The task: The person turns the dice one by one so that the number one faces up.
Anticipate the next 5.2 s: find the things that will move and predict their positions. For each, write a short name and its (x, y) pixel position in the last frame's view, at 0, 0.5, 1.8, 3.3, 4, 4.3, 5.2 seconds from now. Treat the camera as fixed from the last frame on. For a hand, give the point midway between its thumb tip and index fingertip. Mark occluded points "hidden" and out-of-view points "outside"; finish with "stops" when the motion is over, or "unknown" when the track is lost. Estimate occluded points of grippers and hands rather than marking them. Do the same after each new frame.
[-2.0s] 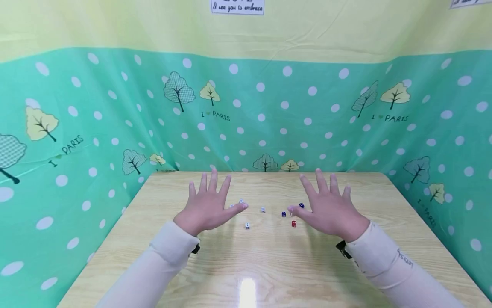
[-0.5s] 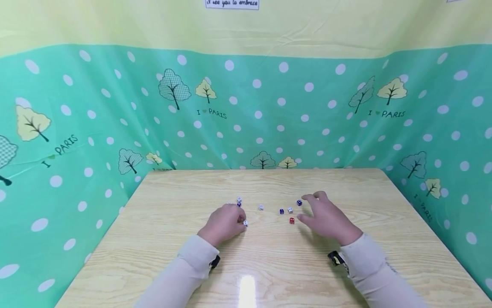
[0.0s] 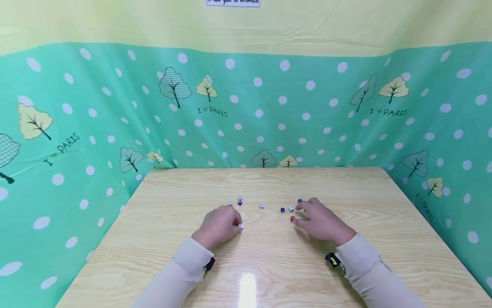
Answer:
white die: (241, 226) (228, 232) stops
red die: (293, 219) (293, 219) (292, 217) (310, 229) stops
left hand: (237, 231) (225, 236) stops
right hand: (293, 216) (291, 219) (289, 222) (309, 234) stops

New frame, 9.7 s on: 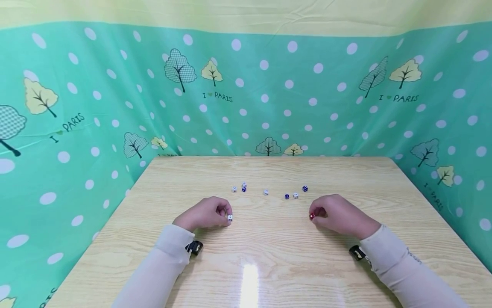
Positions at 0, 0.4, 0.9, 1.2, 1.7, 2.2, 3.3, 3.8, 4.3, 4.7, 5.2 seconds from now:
white die: (296, 196) (296, 196) (296, 196) (296, 196) (296, 196) (297, 195) (311, 203) (320, 215) stops
right hand: (311, 221) (312, 222) (313, 222) (314, 221) (304, 208) (295, 199) (309, 207) (319, 221) stops

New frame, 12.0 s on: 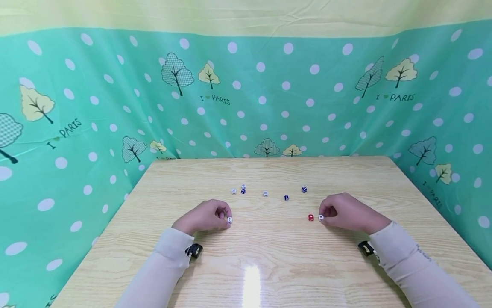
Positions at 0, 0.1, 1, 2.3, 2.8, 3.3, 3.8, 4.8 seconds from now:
right hand: (321, 221) (320, 222) (316, 223) (313, 222) (316, 216) (312, 206) (304, 195) (301, 194)

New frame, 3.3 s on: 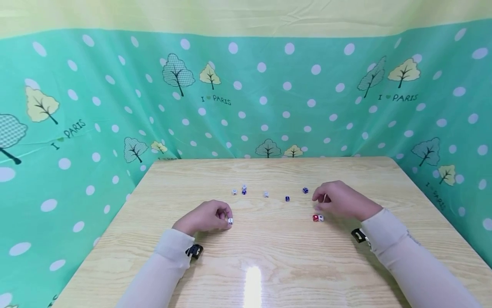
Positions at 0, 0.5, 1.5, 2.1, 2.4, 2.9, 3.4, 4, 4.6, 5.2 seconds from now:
dark blue die: (305, 190) (305, 190) (305, 190) (304, 205) (302, 220) (297, 227) stops
right hand: (313, 207) (305, 196) (303, 195) (303, 211) (300, 224) (296, 232) stops

